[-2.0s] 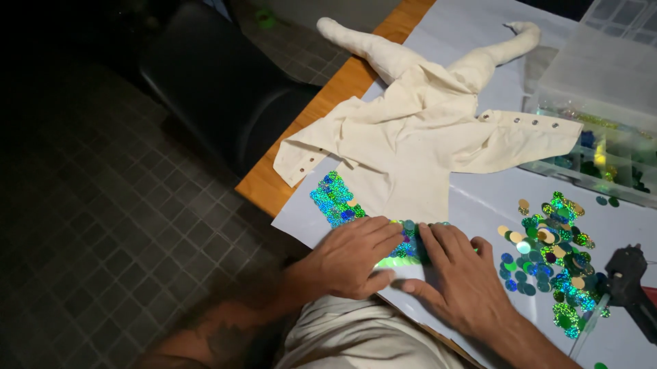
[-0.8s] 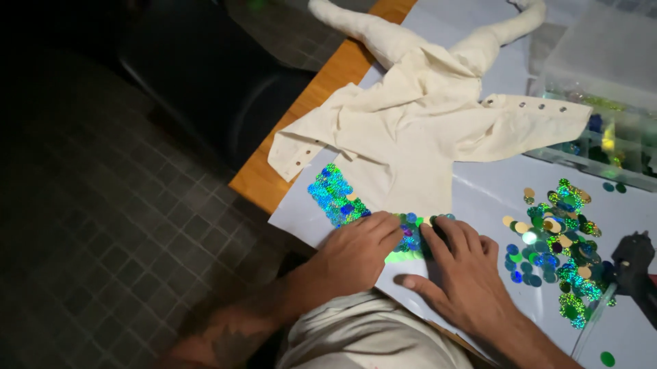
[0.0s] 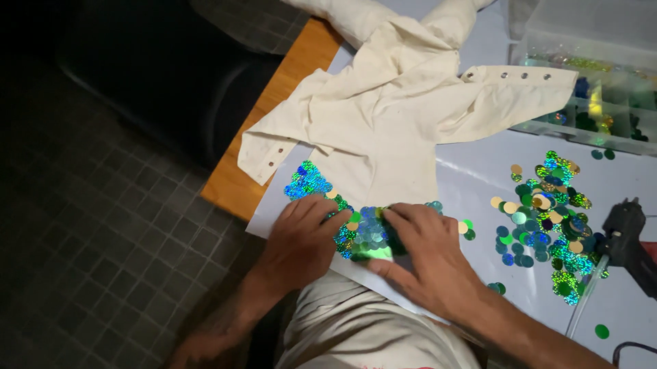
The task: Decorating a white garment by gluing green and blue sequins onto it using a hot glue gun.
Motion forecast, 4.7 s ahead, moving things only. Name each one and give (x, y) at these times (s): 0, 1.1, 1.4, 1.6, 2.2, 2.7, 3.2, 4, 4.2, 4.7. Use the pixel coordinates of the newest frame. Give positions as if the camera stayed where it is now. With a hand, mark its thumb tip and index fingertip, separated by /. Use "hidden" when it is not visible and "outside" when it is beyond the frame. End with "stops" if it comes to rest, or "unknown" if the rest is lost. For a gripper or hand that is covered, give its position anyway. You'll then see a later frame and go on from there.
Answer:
black hot glue gun: (624, 234) (624, 234) (624, 234) (624, 234) (624, 234) (632, 241) (655, 237) stops
left hand: (325, 232)/(349, 214) (356, 233)/(382, 213) (354, 227)/(381, 203) (378, 211)/(379, 209) (437, 275)/(418, 286) (463, 300)/(442, 246) (419, 227)/(451, 215) (417, 213)/(436, 197) (415, 212)/(439, 199) (420, 224)/(439, 223)
right hand: (373, 264)/(385, 212) (426, 197)/(433, 192) (496, 192)/(495, 197) (602, 202)/(586, 220) (650, 291)/outside (627, 290)/(651, 249) (594, 292)/(613, 240) (411, 221)/(418, 217) (464, 205)/(461, 201) (562, 224)/(558, 191)

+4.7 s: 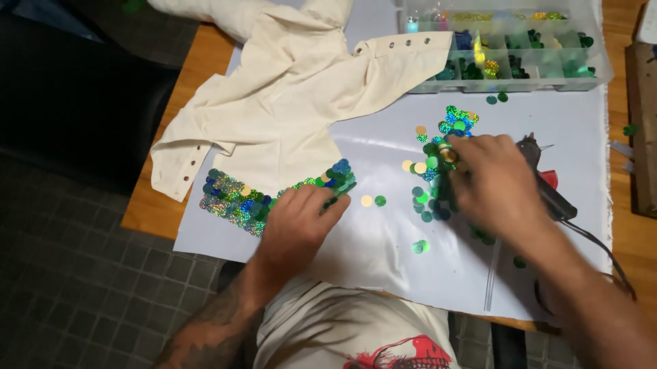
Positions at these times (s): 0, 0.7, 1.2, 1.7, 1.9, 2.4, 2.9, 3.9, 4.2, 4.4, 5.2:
black hot glue gun: (533, 166) (533, 166) (533, 166) (533, 166) (533, 166) (533, 166) (528, 178) (420, 183) hidden hidden hidden
left hand: (325, 205)/(341, 199) (339, 215)/(344, 216) (343, 211)/(349, 213) (361, 226)/(350, 206) (369, 235)/(353, 200) (366, 244)/(354, 204) (387, 269)/(381, 238) (419, 288)/(416, 252) (423, 213)/(416, 182) (406, 189)/(397, 162) (376, 176)/(372, 162)
right hand: (457, 173)/(448, 143) (381, 218)/(384, 200) (360, 202)/(363, 217) (431, 148)/(426, 140) (361, 189)/(358, 185) (404, 167)/(403, 160) (557, 180)/(576, 184) (426, 209)/(420, 190) unknown

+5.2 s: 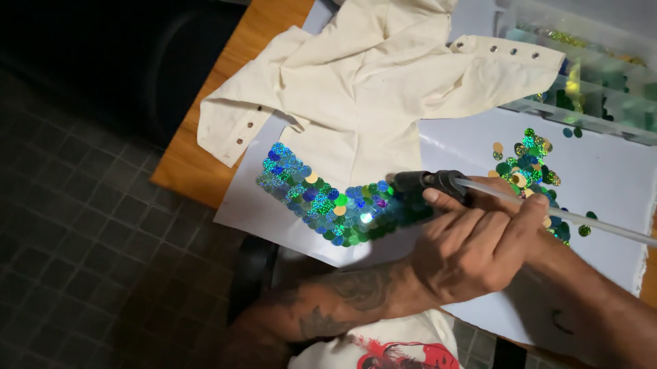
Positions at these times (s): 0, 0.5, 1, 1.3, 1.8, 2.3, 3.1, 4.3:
left hand: (533, 208)/(540, 193) (526, 202)/(535, 185) (521, 197)/(532, 182) (524, 194)/(541, 180) (543, 193)/(547, 182) (542, 195)/(553, 189) (535, 196)/(550, 186) (527, 196)/(546, 188)

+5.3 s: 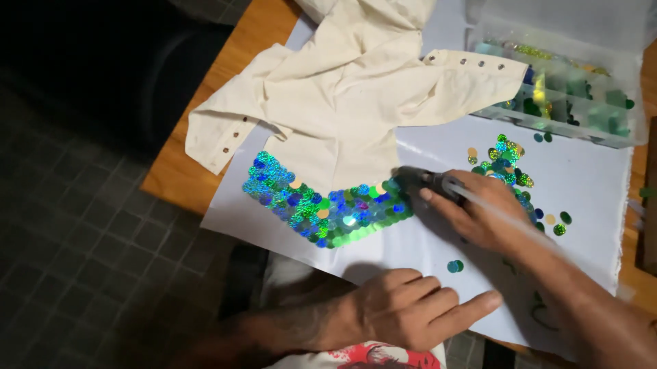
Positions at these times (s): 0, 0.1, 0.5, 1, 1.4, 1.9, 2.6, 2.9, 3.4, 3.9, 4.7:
black hot glue gun: (433, 183) (450, 179) (580, 199) (592, 225) stops
gold sequin: hidden hidden (454, 190) (454, 190) (460, 180) (469, 164) (450, 194) (445, 203) stops
green sequin: hidden hidden hidden hidden hidden hidden hidden hidden (512, 183) (494, 191) (442, 184)
left hand: (474, 306)/(498, 295) (461, 313)/(483, 303) (377, 193)/(374, 189) (438, 186)/(430, 183) (450, 170)/(447, 175) (458, 163)/(470, 148) (446, 216)/(447, 215) (458, 190)/(465, 188) (505, 196)/(497, 185) (477, 192)/(479, 187) (430, 188)/(430, 162)
right hand: (430, 196)/(442, 192) (449, 200)/(456, 173) (586, 223)/(605, 180) (592, 277)/(613, 214) (572, 233)/(575, 191) (471, 166)/(470, 169) (492, 194)/(488, 184) (478, 211)/(480, 193) (506, 188)/(505, 185) (510, 183)/(506, 182) (447, 189)/(447, 189)

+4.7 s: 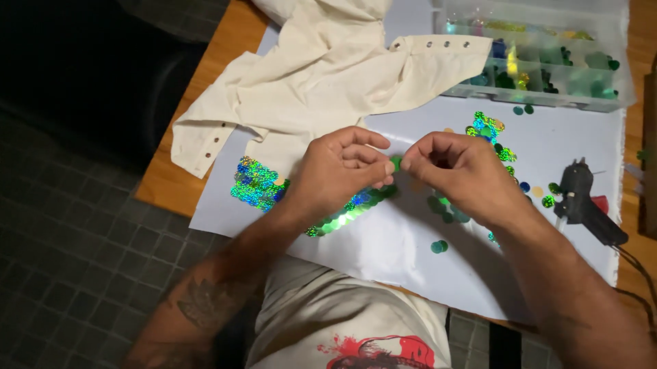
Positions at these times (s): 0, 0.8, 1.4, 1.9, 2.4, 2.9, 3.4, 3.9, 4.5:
green sequin: (396, 163) (357, 164) (354, 170) stops
blue sequin: hidden hidden hidden (328, 207) (330, 211) (332, 215) (334, 219) (358, 219) (357, 168)
left hand: (389, 169)/(389, 144) (358, 230)/(358, 236) (363, 251)/(355, 250) (347, 228)/(337, 225) (345, 236)/(336, 240) (349, 246)/(349, 244) (347, 232)/(326, 249) (368, 233)/(354, 244) (321, 173)/(338, 175)
right hand: (406, 169)/(406, 169) (364, 166)/(371, 170) (364, 165)/(364, 172) (360, 170)/(363, 176) (358, 167)/(370, 172) (359, 168)/(368, 175) (393, 163)/(398, 170) (369, 223)/(372, 228) (361, 165)/(373, 174)

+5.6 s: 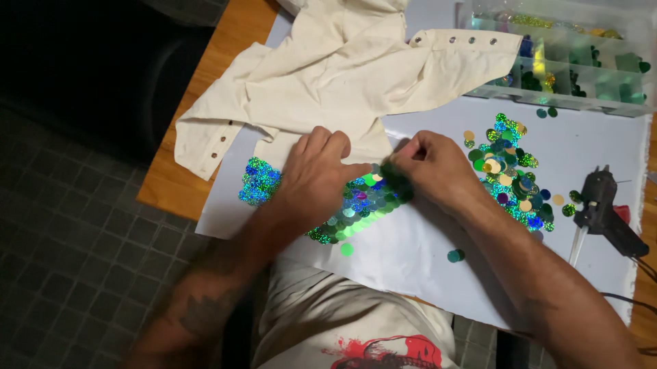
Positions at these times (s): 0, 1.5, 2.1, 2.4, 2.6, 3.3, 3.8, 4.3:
teal sequin: hidden hidden hidden (447, 199) (440, 201) (431, 202) (422, 211) (393, 166)
left hand: (341, 169)/(367, 174) (349, 165)/(376, 174) (392, 210)/(420, 206) (443, 212)/(444, 199) (435, 204)/(433, 197) (426, 217)/(421, 209) (411, 215)/(412, 211) (376, 197)/(372, 197)
right hand: (392, 162)/(400, 166) (470, 207)/(471, 193) (459, 219)/(462, 212) (451, 205)/(450, 203) (450, 201)/(450, 199) (440, 205)/(441, 202) (431, 217)/(433, 212) (397, 164)/(406, 172)

